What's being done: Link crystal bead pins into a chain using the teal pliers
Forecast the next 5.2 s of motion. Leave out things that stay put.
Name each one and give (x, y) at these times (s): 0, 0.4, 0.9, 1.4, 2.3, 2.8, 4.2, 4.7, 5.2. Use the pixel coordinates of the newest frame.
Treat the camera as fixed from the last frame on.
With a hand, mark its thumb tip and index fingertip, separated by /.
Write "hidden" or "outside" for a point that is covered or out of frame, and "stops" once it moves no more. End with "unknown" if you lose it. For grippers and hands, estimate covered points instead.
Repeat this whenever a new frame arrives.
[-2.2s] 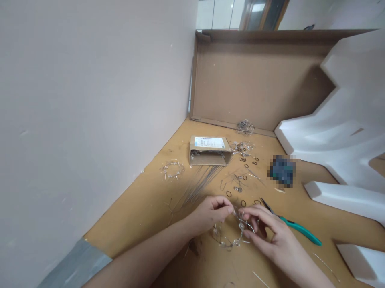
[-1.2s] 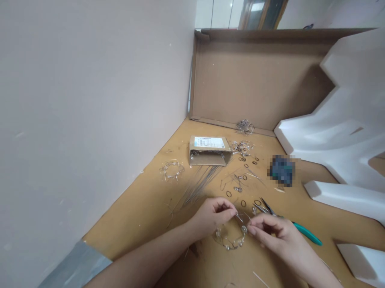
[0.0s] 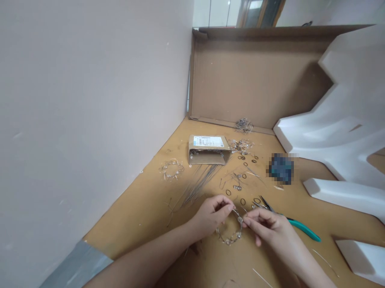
crystal bead pin chain: (230, 228) (231, 227) (229, 229) (230, 230) (228, 232) (224, 232) (229, 236) stops
left hand: (235, 207)/(234, 210) (237, 220)/(239, 211) (236, 227)/(237, 215) (236, 229)/(238, 217) (233, 228)/(235, 222) (232, 221)/(232, 220) (233, 228)/(234, 223) (231, 228)/(232, 220) (233, 221)/(232, 216)
right hand: (244, 217)/(244, 225) (243, 216)/(243, 222) (242, 216)/(243, 223) (243, 215)/(243, 223) (240, 217)/(239, 224) (241, 223)/(240, 231) (238, 220)/(239, 229) (235, 219)/(236, 226) (237, 215)/(236, 222)

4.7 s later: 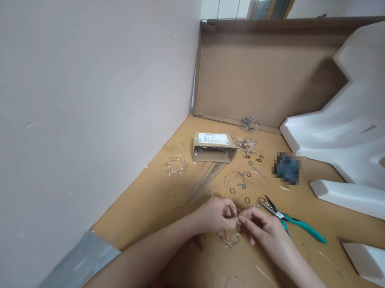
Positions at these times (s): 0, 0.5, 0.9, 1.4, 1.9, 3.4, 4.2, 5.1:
crystal bead pin chain: (230, 233) (232, 231) (233, 224) (232, 218) (232, 214) (231, 239) (229, 240) (231, 242)
left hand: (235, 225)/(236, 218) (237, 219)/(236, 214) (238, 220)/(239, 210) (229, 207)/(237, 201) (227, 199)/(233, 196) (231, 219)/(231, 219) (220, 219)/(220, 225) (224, 221)/(226, 224)
right hand: (240, 216)/(241, 224) (241, 213)/(240, 220) (245, 209)/(245, 216) (248, 208)/(248, 215) (248, 208)/(247, 215) (238, 217)/(238, 222) stops

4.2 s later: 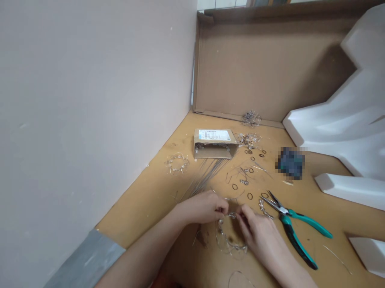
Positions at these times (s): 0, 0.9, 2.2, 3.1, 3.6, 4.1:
left hand: (222, 215)/(222, 221) (226, 217)/(228, 220) (237, 206)/(235, 209) (236, 200)/(235, 205) (234, 208)/(237, 211) (236, 207)/(239, 213)
right hand: (240, 216)/(239, 222) (239, 214)/(240, 221) (240, 218)/(239, 213) (242, 214)/(241, 210) (242, 214)/(240, 212) (247, 220)/(240, 211)

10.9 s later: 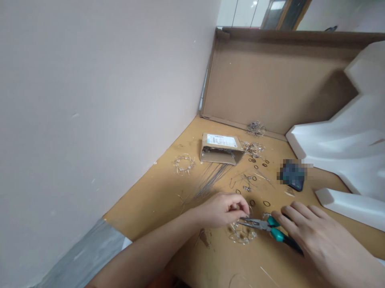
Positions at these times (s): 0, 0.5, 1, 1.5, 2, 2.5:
crystal bead pin chain: (242, 230) (241, 228) (240, 206) (243, 214) stops
teal-handled pliers: hidden (272, 228) (282, 219) (283, 220) (287, 222) (289, 226)
left hand: (244, 215)/(248, 216) (244, 217)/(249, 219) (244, 204)/(242, 196) (242, 201)/(244, 199) (243, 204)/(245, 202) (243, 205)/(245, 203)

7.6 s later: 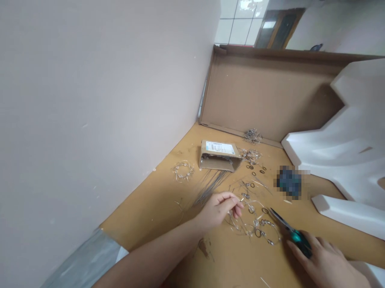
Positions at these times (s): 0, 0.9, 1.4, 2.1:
left hand: (239, 198)/(243, 209) (242, 209)/(247, 214) (251, 250)/(250, 197) (251, 241)/(241, 216)

